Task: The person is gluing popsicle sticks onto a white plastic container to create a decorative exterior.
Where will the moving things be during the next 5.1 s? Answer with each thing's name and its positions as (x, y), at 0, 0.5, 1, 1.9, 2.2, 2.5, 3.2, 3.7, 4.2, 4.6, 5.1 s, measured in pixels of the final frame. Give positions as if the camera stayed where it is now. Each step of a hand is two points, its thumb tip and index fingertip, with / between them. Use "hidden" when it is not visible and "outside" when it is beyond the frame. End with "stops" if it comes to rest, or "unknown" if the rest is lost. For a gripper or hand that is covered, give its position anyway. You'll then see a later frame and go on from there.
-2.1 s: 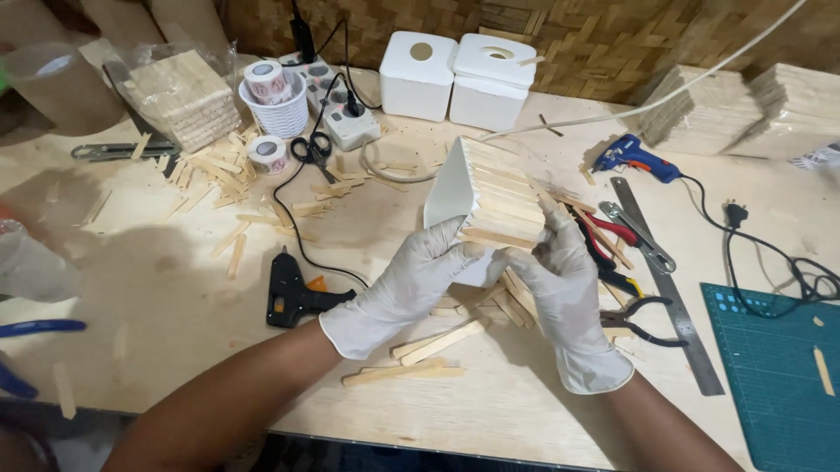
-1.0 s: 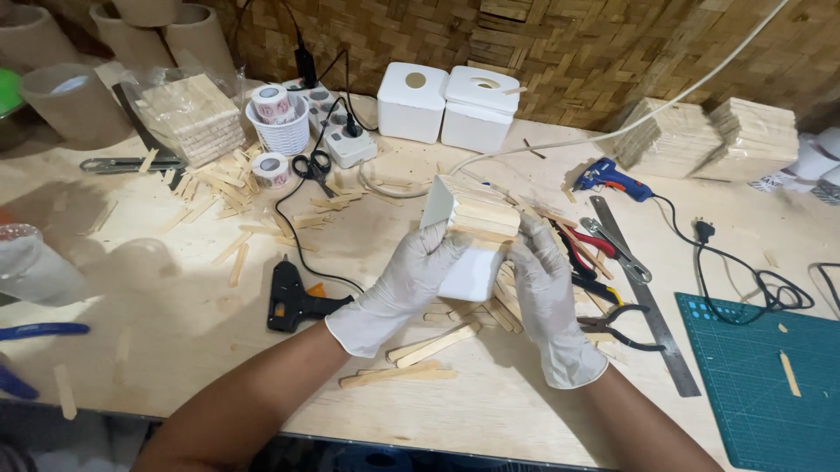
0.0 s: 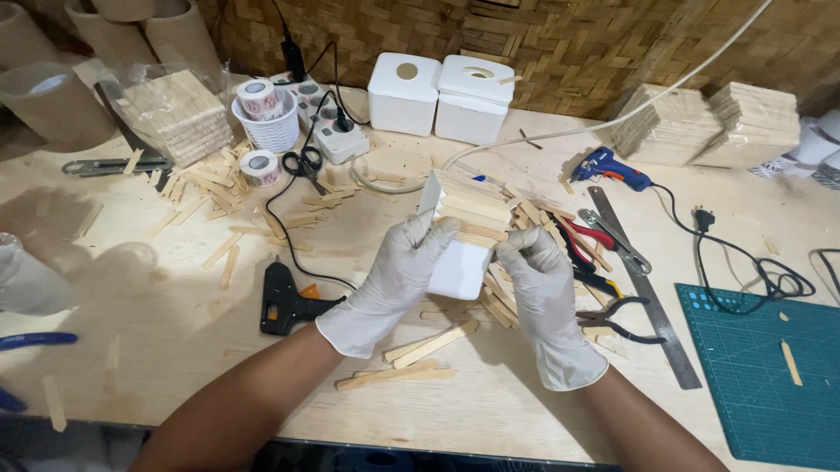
white plastic container with popsicle sticks glued on: (465, 232) (467, 233) (471, 235) (360, 218) (374, 209) (389, 217) (381, 217) (377, 220) (373, 220) (383, 221) (381, 222)
left hand: (461, 223)/(471, 225) (467, 245)/(481, 223) (466, 245)/(477, 231) (400, 257)/(400, 246) (430, 238)/(418, 235) (448, 210)/(410, 226) (344, 179)/(344, 177) (335, 184)/(331, 170) (314, 202)/(318, 190) (338, 208)/(325, 180) (312, 284)/(295, 233)
right hand: (492, 243)/(499, 247) (490, 242)/(513, 245) (487, 245)/(514, 246) (524, 239)/(521, 238) (506, 257)/(509, 253) (505, 248)/(508, 246) (513, 245)/(517, 240) (515, 235)/(519, 233) (554, 223)/(555, 213) (536, 297)/(531, 281) (597, 304)/(599, 306)

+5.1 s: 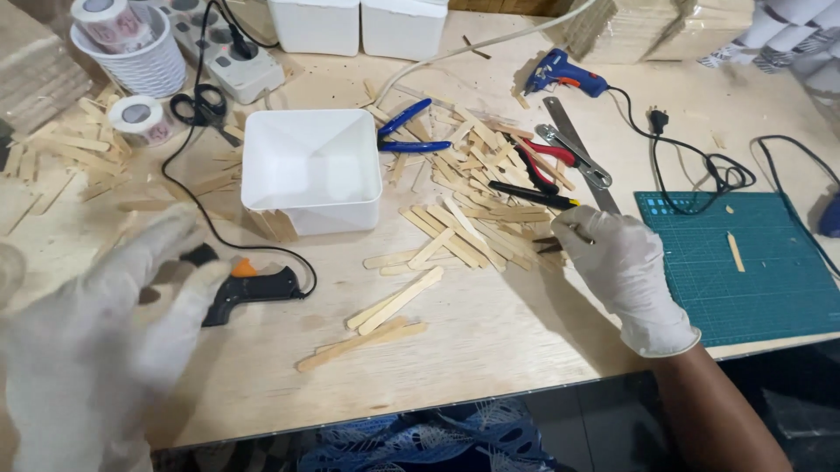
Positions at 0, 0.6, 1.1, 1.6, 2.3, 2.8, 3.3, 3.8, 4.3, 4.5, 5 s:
black hot glue gun: (238, 286) (238, 286) (238, 286) (238, 286) (217, 279) (243, 229) (230, 263) (213, 270) (211, 273) (208, 273) (200, 286)
pointed wooden popsicle stick: hidden hidden hidden (300, 382) (123, 336) (100, 300) (139, 294) (145, 292) (144, 294) stops
left hand: (226, 265)/(190, 202) (231, 366)/(221, 338) (213, 406)/(202, 380) (308, 407)/(297, 376) (128, 383)/(118, 343) (129, 342)/(122, 329) (148, 339)/(142, 324) stops
right hand: (560, 226)/(562, 227) (533, 221)/(536, 212) (526, 224)/(525, 214) (328, 387)/(329, 381) (257, 308)/(238, 261) (234, 261)/(249, 257) (205, 296)/(225, 279) (194, 301)/(216, 292) (198, 304)/(226, 301) (192, 305)/(222, 303) (182, 324)/(207, 304)

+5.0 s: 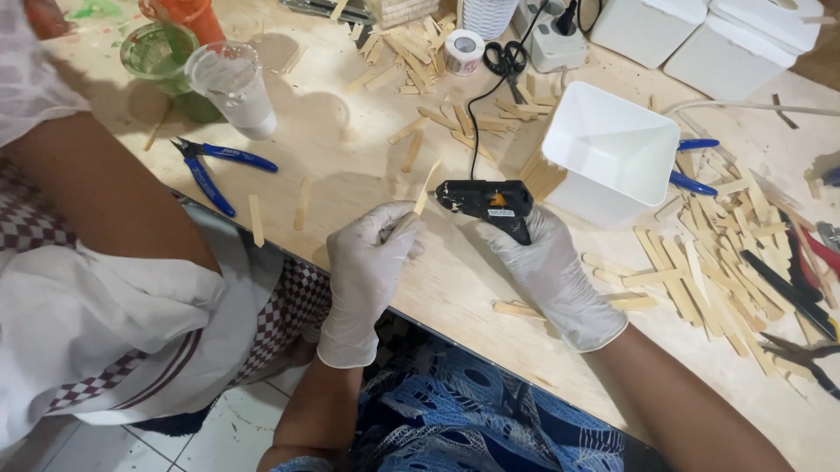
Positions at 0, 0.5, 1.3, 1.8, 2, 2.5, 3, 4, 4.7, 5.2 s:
white plastic container with popsicle sticks glued on: (606, 152) (606, 152) (606, 152) (624, 148) (619, 144) (633, 132) (728, 175) (663, 155) (645, 145) (695, 163)
black hot glue gun: (487, 202) (466, 213) (443, 192) stops
pointed wooden popsicle stick: (427, 187) (402, 170) (762, 209) (800, 192) (791, 195) (766, 195) (788, 202) outside outside (777, 241)
left hand: (415, 225)/(412, 210) (399, 209)/(393, 195) (722, 227)/(700, 230) (615, 202)/(626, 179) (650, 213)/(645, 191) (676, 172)/(649, 173) (702, 212)/(714, 184) (642, 204)/(639, 181) (628, 198)/(622, 188) (710, 157)/(709, 168)
right hand: (457, 223)/(478, 218) (472, 238)/(485, 207) (727, 228)/(705, 208) (778, 209)/(768, 194) (771, 214)/(760, 205) (754, 218)/(752, 207) (786, 246)/(824, 243) outside outside (755, 241)/(782, 237)

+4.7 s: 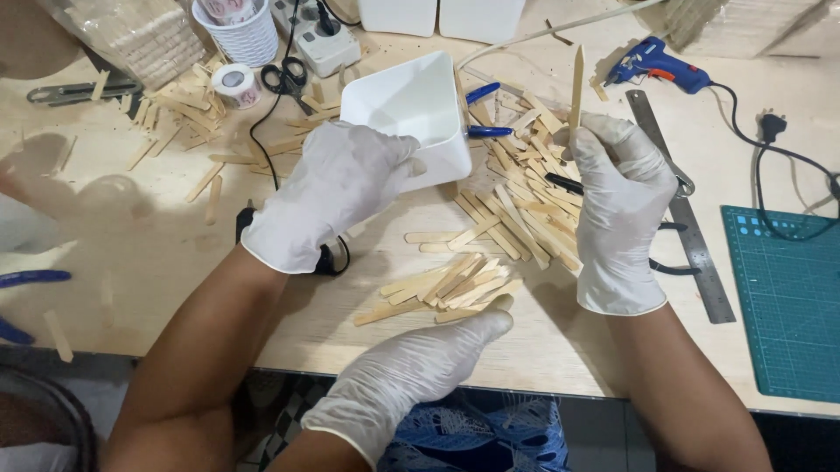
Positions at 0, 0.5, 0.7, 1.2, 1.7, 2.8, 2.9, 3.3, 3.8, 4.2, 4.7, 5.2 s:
white plastic container with popsicle sticks glued on: (407, 121) (426, 127) (421, 130) (414, 134) (410, 141) (408, 145) (409, 146) (413, 148) (411, 149) (415, 143) (426, 145) (430, 153)
pointed wooden popsicle stick: (575, 100) (511, 173) (459, 185) (420, 182) (403, 179) (409, 184) (407, 187) (409, 195) (409, 196) (420, 198) (431, 205) (418, 198)
left hand: (411, 174)/(408, 166) (425, 120)/(437, 129) (415, 120)/(440, 123) (410, 119)/(434, 130) (396, 107)/(431, 119) (399, 179)/(434, 137) (398, 181)/(436, 142) (399, 192)/(441, 140) (394, 194)/(432, 129) (398, 191)/(441, 113) (410, 203)/(461, 135) (412, 168)/(452, 130)
right hand: (568, 125)/(577, 111) (498, 179)/(511, 168) (473, 198)/(481, 190) (444, 190)/(443, 182) (431, 183)/(426, 183) (426, 184)/(424, 181) (426, 187)/(423, 186) (429, 199)/(428, 194) (427, 201)/(424, 199) (475, 169)/(476, 153) (448, 210)/(480, 158) (442, 205)/(473, 155)

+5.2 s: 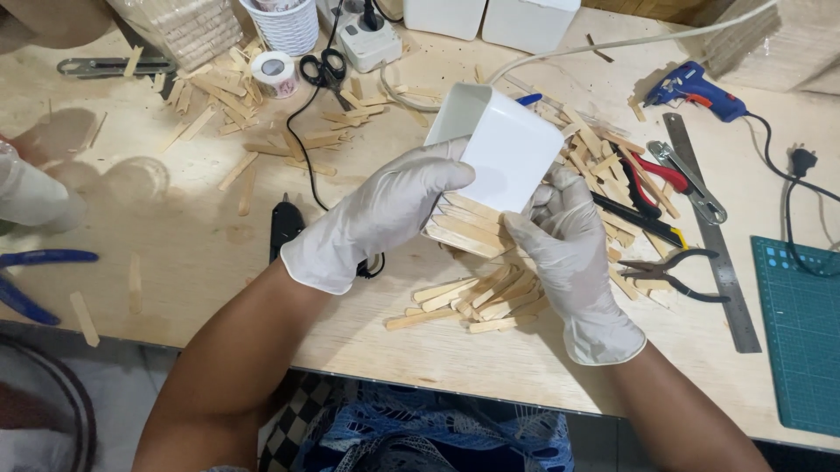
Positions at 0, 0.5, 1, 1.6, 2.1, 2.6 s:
white plastic container with popsicle sticks glued on: (493, 164) (494, 165) (489, 161) (497, 162) (495, 172) (507, 99)
pointed wooden popsicle stick: (472, 207) (481, 218) (480, 223) (475, 223) (478, 218) hidden
left hand: (478, 179)/(519, 142) (464, 213)/(520, 169) (466, 221)/(533, 179) (480, 203)/(511, 190) (474, 196)/(507, 160) (463, 183)/(483, 157)
right hand: (494, 216)/(528, 168) (493, 218)/(534, 168) (488, 222)/(536, 174) (491, 225)/(538, 172) (507, 222)/(531, 174) (524, 213)/(567, 138)

